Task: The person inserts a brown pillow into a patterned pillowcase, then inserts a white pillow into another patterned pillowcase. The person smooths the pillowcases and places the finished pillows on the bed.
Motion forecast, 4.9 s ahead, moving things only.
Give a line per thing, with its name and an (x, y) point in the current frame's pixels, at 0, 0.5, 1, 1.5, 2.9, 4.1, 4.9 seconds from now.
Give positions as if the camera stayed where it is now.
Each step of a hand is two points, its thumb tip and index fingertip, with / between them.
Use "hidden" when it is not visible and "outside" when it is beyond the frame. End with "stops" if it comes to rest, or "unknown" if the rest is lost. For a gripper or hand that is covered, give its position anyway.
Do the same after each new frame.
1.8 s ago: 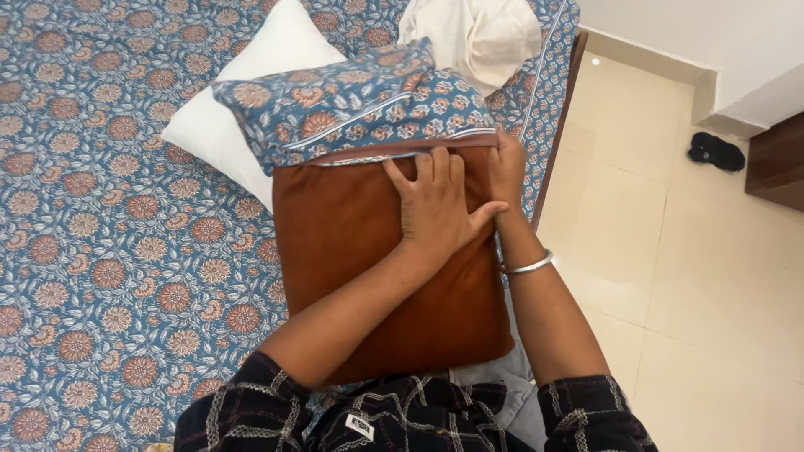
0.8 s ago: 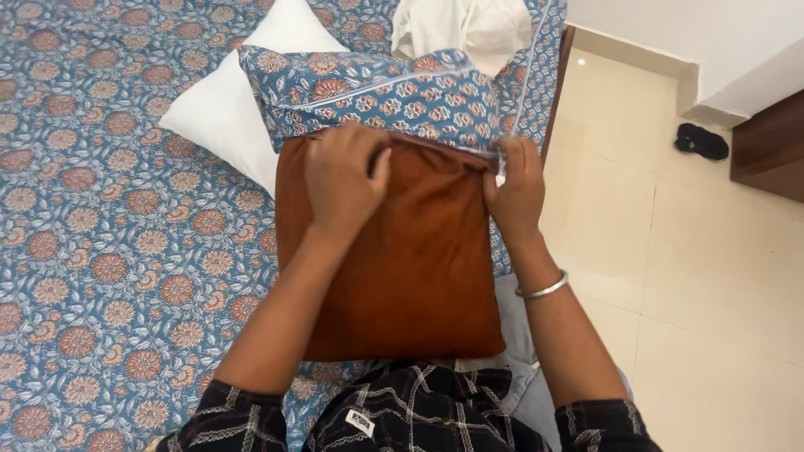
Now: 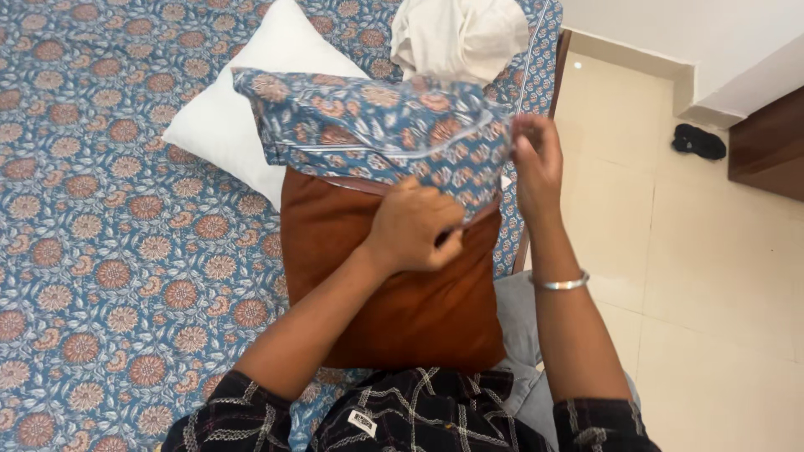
brown pillow: (392, 266) (392, 268) (376, 259) (387, 258) (376, 237) (375, 254) (407, 256)
blue floral pillowcase: (383, 132) (393, 128) (351, 105) (373, 109) (391, 88) (399, 107) (487, 108)
left hand: (458, 236)/(447, 229) (457, 223)/(450, 216) (425, 163)/(420, 153) (484, 258)/(463, 188) (480, 138)/(469, 140) (495, 223)/(505, 176) (397, 197)/(394, 138)
right hand: (517, 143)/(515, 131) (541, 120)/(526, 120) (445, 164)/(479, 125) (469, 148)/(478, 154) (489, 147)/(497, 152) (510, 131)/(514, 144) (449, 145)/(469, 109)

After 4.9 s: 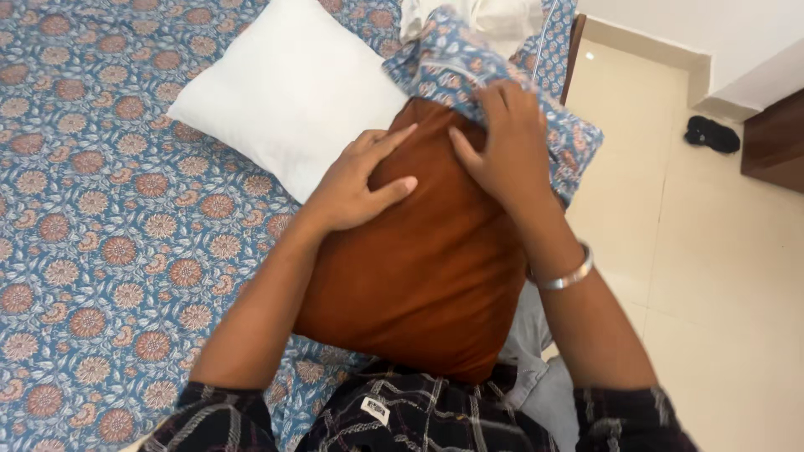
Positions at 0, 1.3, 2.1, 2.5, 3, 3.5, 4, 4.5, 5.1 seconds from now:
brown pillow: (417, 245) (362, 205) (410, 218) (433, 223) (432, 194) (404, 174) (410, 145) (404, 168) (409, 175)
blue floral pillowcase: (496, 94) (446, 2) (497, 21) (500, 29) (517, 57) (499, 49) (487, 30) (536, 35) (483, 31)
left hand: (407, 186)/(403, 127) (447, 197)/(441, 94) (500, 151)/(482, 60) (509, 163)/(515, 102) (505, 138)/(502, 113) (513, 325)/(507, 192) (367, 182)/(351, 120) (275, 135)/(269, 133) (449, 159)/(447, 88)
right hand: (458, 133)/(478, 96) (488, 40)/(489, 19) (537, 67)/(553, 55) (517, 78)/(524, 74) (493, 130)/(505, 122) (490, 90)/(498, 87) (507, 95)/(517, 75) (499, 41)/(502, 31) (488, 68)/(494, 68)

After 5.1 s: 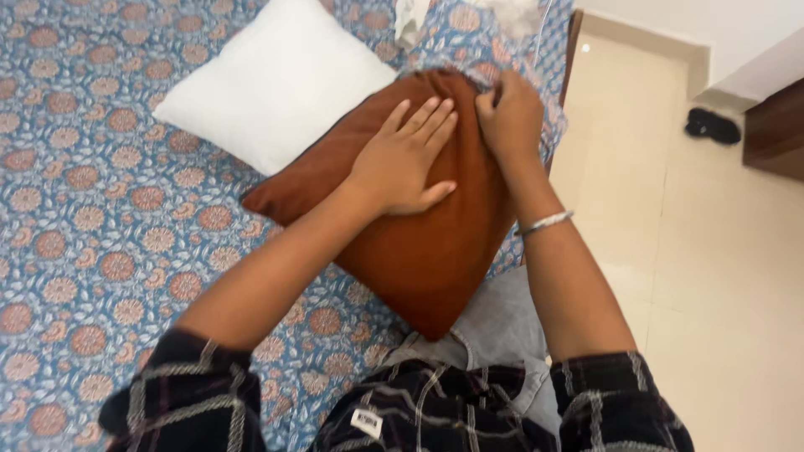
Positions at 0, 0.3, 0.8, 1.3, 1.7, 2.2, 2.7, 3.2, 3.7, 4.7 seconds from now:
brown pillow: (408, 198) (407, 211) (385, 208) (362, 203) (361, 171) (360, 159) (367, 169) (396, 228) (411, 242) (471, 250)
blue floral pillowcase: (484, 56) (492, 94) (475, 84) (455, 96) (485, 81) (482, 86) (489, 102) (468, 100) (476, 94) (535, 97)
left hand: (449, 185)/(448, 115) (442, 152)/(443, 123) (412, 135)/(407, 112) (483, 219)/(485, 183) (467, 173)/(473, 157) (448, 113)/(450, 113) (434, 92)/(424, 56) (399, 187)/(348, 155) (395, 259)/(402, 213) (501, 250)/(465, 200)
right hand: (488, 93)/(495, 93) (448, 140)/(447, 139) (506, 165)/(519, 153) (517, 169)/(521, 156) (526, 152)/(531, 153) (481, 182)/(479, 190) (475, 193)/(483, 195) (507, 192)/(516, 169) (501, 174)/(505, 161) (508, 179)/(517, 169)

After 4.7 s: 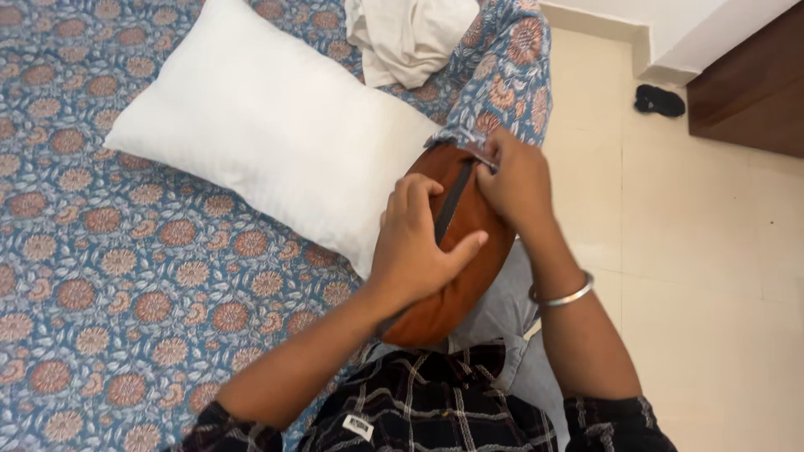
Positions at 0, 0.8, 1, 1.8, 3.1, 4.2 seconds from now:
brown pillow: (450, 241) (439, 233) (451, 237) (423, 169) (349, 189) (370, 187)
blue floral pillowcase: (502, 78) (507, 102) (535, 104) (528, 35) (400, 64) (380, 64)
left hand: (480, 240)/(439, 191) (488, 242)/(485, 208) (424, 164)/(439, 164) (293, 127)/(312, 112) (385, 160)/(372, 137) (282, 99)/(269, 96)
right hand: (482, 165)/(490, 153) (470, 219)/(475, 196) (478, 196)/(509, 186) (571, 132)/(569, 137) (381, 150)/(381, 139) (336, 273)/(302, 196)

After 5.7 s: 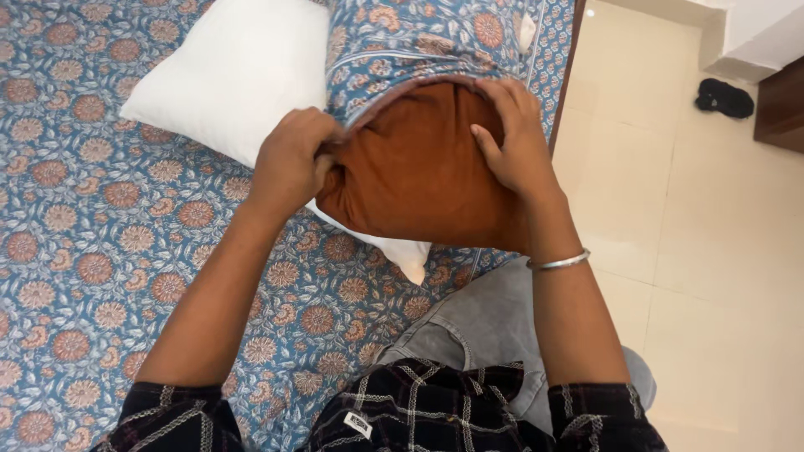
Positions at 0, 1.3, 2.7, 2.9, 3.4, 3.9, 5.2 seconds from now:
brown pillow: (425, 157) (400, 148) (370, 173) (364, 170) (362, 111) (371, 119) (416, 108)
blue floral pillowcase: (430, 44) (420, 43) (417, 80) (412, 71) (476, 66) (479, 69) (515, 96)
left hand: (329, 153)/(332, 139) (438, 227)/(450, 133) (416, 267)/(442, 226) (455, 260)/(487, 234) (422, 198)/(430, 181) (439, 229)/(468, 208) (386, 40)/(353, 7)
right hand: (474, 129)/(485, 81) (471, 103)/(483, 92) (491, 167)/(486, 142) (492, 168)/(484, 142) (483, 193)/(495, 154) (488, 150)/(491, 155) (452, 192)/(471, 170)

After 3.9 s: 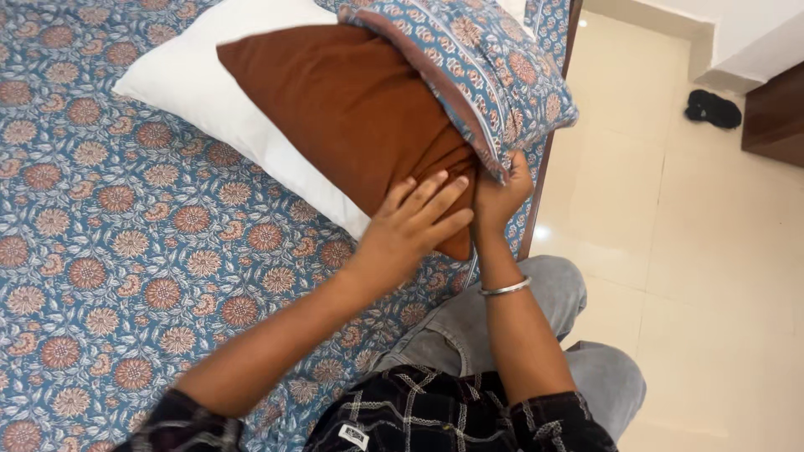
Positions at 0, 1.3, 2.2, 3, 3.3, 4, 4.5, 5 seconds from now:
brown pillow: (371, 116) (416, 107) (422, 128) (446, 131) (476, 126) (506, 136) stops
blue floral pillowcase: (480, 69) (515, 97) (398, 24) (412, 27) (391, 37) (359, 81) stops
left hand: (434, 227)/(464, 207) (387, 38)/(355, 3) (355, 167)/(350, 169) (338, 69)/(347, 78) (407, 130)/(397, 139) (437, 205)/(446, 190) (244, 104)/(233, 105) (289, 103)/(281, 107)
right hand: (486, 150)/(490, 155) (450, 191)/(470, 170) (477, 181)/(498, 126) (379, 165)/(370, 127) (399, 137)/(414, 107) (458, 149)/(474, 137) (461, 166)/(479, 157) (446, 172)/(460, 163)

